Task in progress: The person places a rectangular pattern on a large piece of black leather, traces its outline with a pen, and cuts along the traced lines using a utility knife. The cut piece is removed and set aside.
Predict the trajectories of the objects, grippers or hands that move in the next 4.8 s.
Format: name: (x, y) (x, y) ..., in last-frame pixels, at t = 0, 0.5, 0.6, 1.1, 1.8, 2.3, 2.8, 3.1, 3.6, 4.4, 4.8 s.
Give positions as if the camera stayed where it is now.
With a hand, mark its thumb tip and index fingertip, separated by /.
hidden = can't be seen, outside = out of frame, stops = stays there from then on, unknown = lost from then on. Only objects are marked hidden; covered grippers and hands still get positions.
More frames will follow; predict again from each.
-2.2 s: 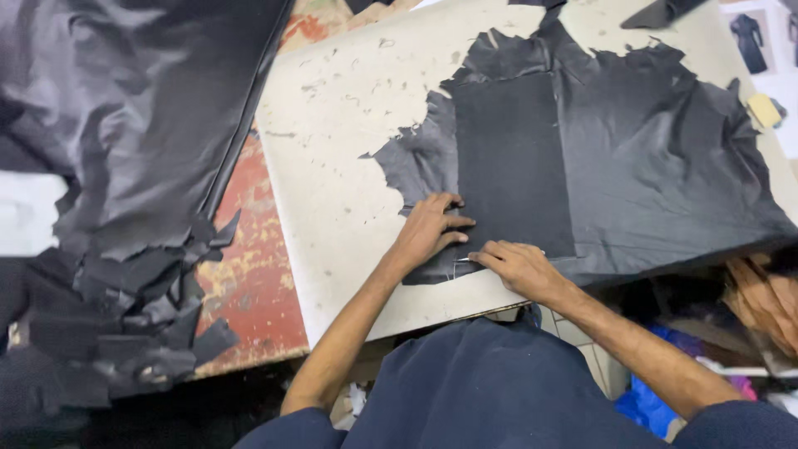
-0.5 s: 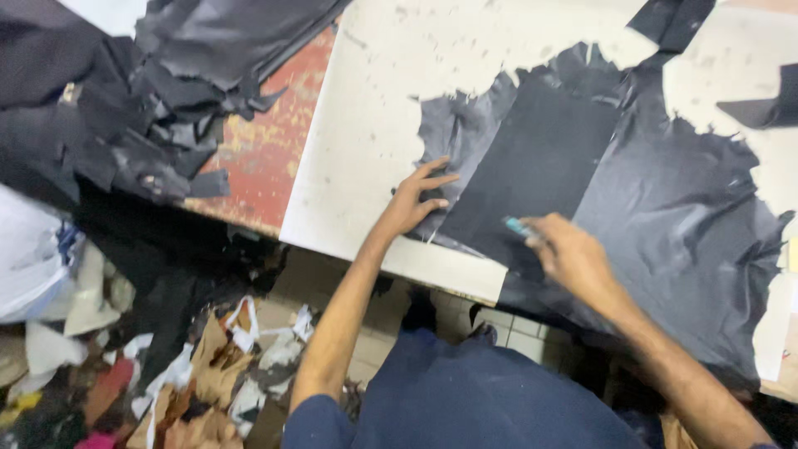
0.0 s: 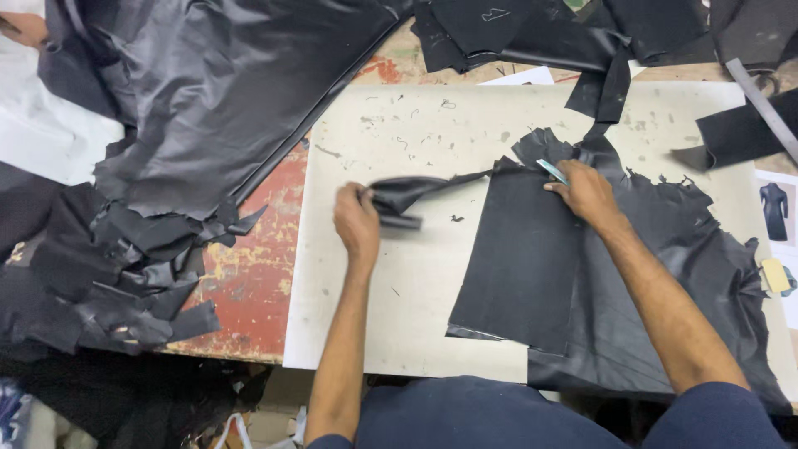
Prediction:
teal utility knife: (551, 171) (566, 257) (609, 247) (601, 29) (718, 126) (667, 225) (701, 269) (658, 299) (785, 264) (751, 178) (732, 129)
rectangular black pattern with matching leather panel: (521, 259) (505, 266) (529, 270) (575, 50) (579, 187) (556, 254) (564, 251) (572, 20) (486, 24) stops
ragged black leather offcut: (405, 195) (398, 147) (398, 147) (398, 147) (398, 147) (398, 147) (398, 147) (398, 147) (398, 147) (415, 145) (398, 153)
left hand: (374, 196)/(369, 191) (506, 176)/(532, 172) (503, 169)/(524, 163) (520, 173)/(508, 130) (509, 188)/(492, 164) (508, 261)/(480, 227) (562, 236)/(547, 187) (564, 27)/outside (540, 126)/(521, 105) (553, 145)/(545, 135) (447, 155)/(437, 148)
right hand: (546, 187)/(556, 168) (591, 246)/(579, 234) (634, 240)/(621, 218) (633, 43)/(634, 19) (692, 142)/(695, 141) (643, 240)/(652, 222) (674, 273)/(665, 260) (646, 294)/(644, 281) (764, 267)/(779, 262) (598, 174)/(578, 167) (679, 136)/(664, 126)

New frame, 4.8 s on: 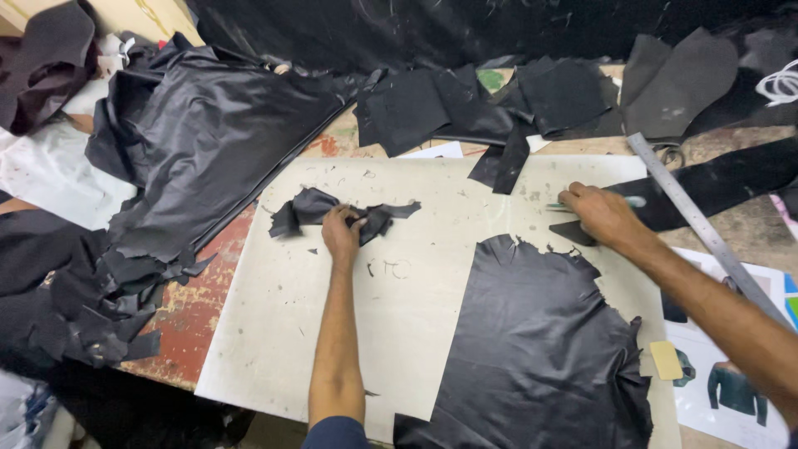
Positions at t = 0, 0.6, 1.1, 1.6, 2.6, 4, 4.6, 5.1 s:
teal utility knife: (617, 203) (588, 232) stops
ragged black leather offcut: (334, 215) (710, 373) hidden hidden hidden hidden hidden hidden
long glossy black leather piece: (499, 137) (499, 137) (499, 137) (498, 132) (514, 292) (690, 261) (711, 263) (708, 262)
left hand: (365, 218)/(355, 213) (479, 340)/(482, 327) (535, 215)/(532, 192) (524, 184)/(534, 172) (525, 396)/(530, 373) (566, 393)/(571, 386) (566, 407)/(572, 402) (557, 365)/(558, 346)
right hand: (578, 208)/(565, 198) (736, 359)/(713, 338) (619, 421)/(619, 391) (588, 400)/(588, 378) (558, 381)/(571, 344) (700, 325)/(716, 303) (747, 307)/(760, 295) outside

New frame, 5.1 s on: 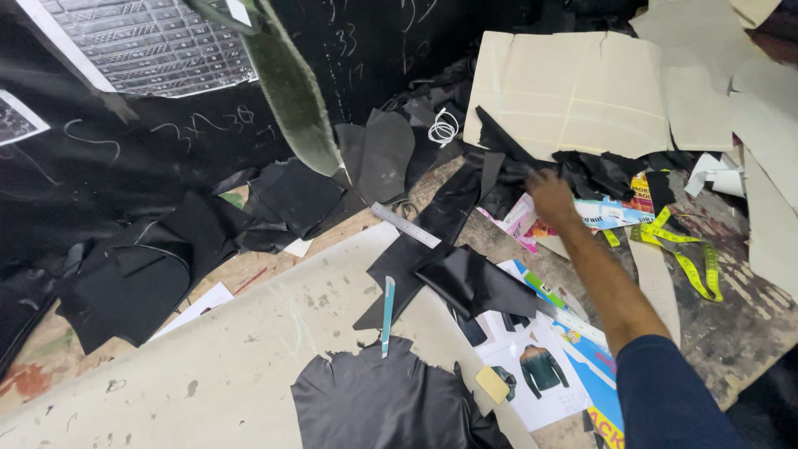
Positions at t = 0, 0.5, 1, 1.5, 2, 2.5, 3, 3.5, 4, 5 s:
large black leather hide: (387, 412) (387, 412) (387, 412) (387, 412) (387, 412) (387, 412) (387, 412) outside outside outside
long glossy black leather piece: (471, 283) (471, 283) (471, 283) (471, 283) (466, 268) (465, 277) (445, 293) stops
narrow black leather scrap: (509, 150) (606, 92) (749, 245) (710, 269) (710, 269) (710, 269) (710, 269) (710, 269) (710, 269) hidden
curved black pattern piece: hidden hidden hidden hidden hidden (520, 267) (480, 276) stops
left hand: (431, 439)/(422, 420) (425, 438)/(403, 403) outside/(379, 443) (449, 438)/(445, 426) (432, 438)/(409, 427) (508, 317)/(495, 282) (424, 310)/(402, 306) (322, 435)/outside (331, 415)/(312, 402) outside
right hand: (533, 188)/(526, 166) (663, 125)/(687, 83) (694, 316)/(694, 283) (534, 199)/(524, 180) (513, 320)/(495, 303) (566, 347)/(550, 334) (563, 383)/(549, 367) outside outside outside/(254, 414)

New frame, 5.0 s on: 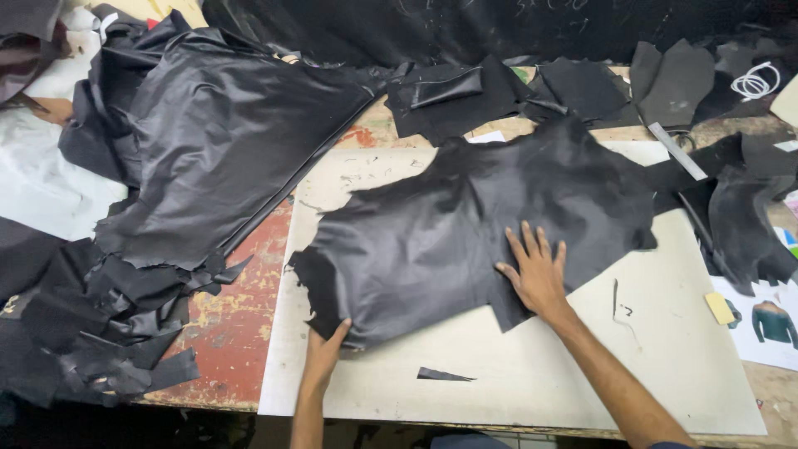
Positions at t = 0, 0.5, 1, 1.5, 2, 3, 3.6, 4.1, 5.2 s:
large black leather hide: (474, 237) (469, 246) (473, 242) (440, 290) (426, 303) stops
curved black pattern piece: (746, 224) (746, 224) (746, 224) (746, 224) (746, 224) (746, 224) (746, 224) (748, 220) (543, 321)
left hand: (349, 320)/(341, 311) (322, 334)/(314, 331) (302, 275)/(299, 275) (254, 287)/(247, 277) (239, 311)/(200, 296) (497, 262)/(487, 228) (582, 300)/(572, 265) (638, 306)/(630, 275) (533, 362)/(512, 342)
right hand: (500, 263)/(512, 227) (633, 233)/(658, 236) (657, 237)/(663, 246) (615, 386)/(619, 367) (566, 405)/(581, 381) (636, 372)/(638, 343) (603, 337)/(601, 324) (754, 291)/(757, 278) (569, 347)/(562, 325)

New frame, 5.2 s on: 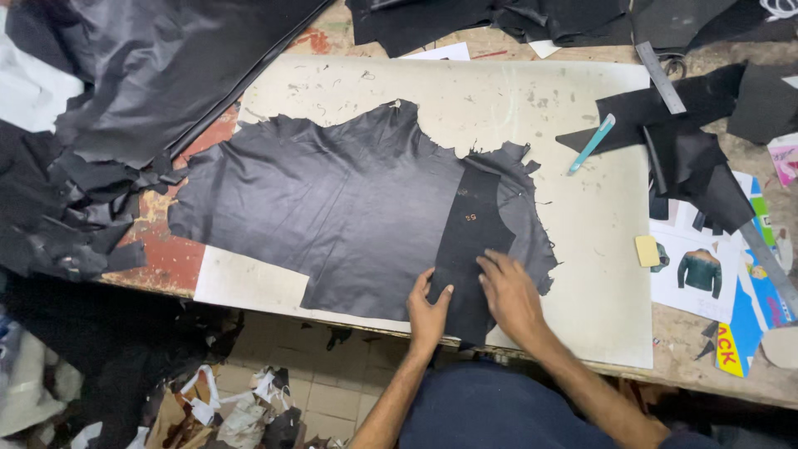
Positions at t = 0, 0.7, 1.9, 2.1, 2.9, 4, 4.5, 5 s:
curved black pattern piece: (471, 249) (461, 250) (468, 249) (469, 247) (466, 270) (462, 254) (461, 251) (462, 245)
left hand: (451, 285)/(437, 265) (448, 249)/(466, 200) (456, 242)/(470, 191) (458, 243)/(471, 190) (453, 247)/(456, 204) (474, 160)/(468, 154) (456, 160)/(453, 148) (454, 153)/(449, 148)
right hand: (483, 274)/(481, 253) (448, 313)/(450, 286) (512, 351)/(486, 321) (507, 352)/(479, 323) (487, 341)/(479, 321) (429, 272)/(454, 237) (427, 266)/(450, 231) (429, 248)/(452, 216)

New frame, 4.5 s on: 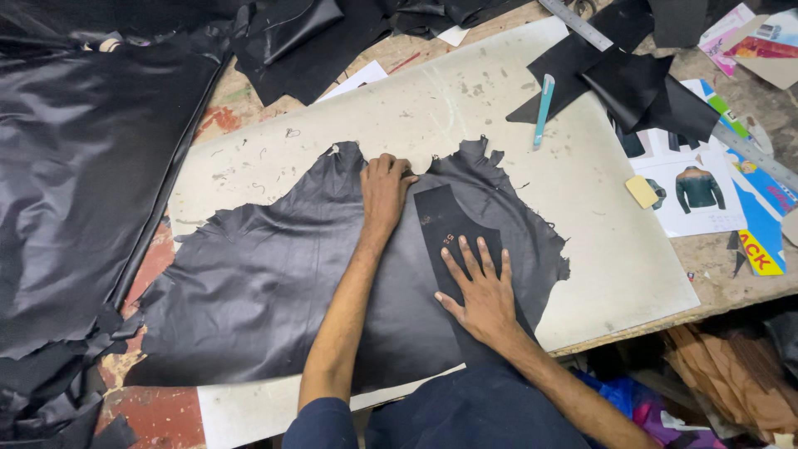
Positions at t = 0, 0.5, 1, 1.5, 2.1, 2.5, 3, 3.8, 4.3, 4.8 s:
curved black pattern piece: (464, 266) (463, 263) (462, 265) (466, 273) (466, 275) (473, 278) (476, 280) (474, 279) (484, 283) (484, 283)
left hand: (418, 177)/(409, 166) (412, 171)/(405, 168) (402, 166)/(403, 160) (426, 210)/(429, 194) (439, 217)/(429, 184) (459, 252)/(428, 184) (457, 248)/(431, 185) (454, 240)/(441, 172) (452, 233)/(440, 164) (445, 194)/(431, 158)
right hand: (437, 296)/(445, 251) (431, 277)/(440, 235) (429, 273)/(438, 231) (432, 273)/(439, 231) (458, 276)/(454, 249) (536, 336)/(518, 323) (544, 334)/(519, 321) (544, 329)/(519, 316) (557, 311)/(538, 291) (562, 119)/(525, 111)

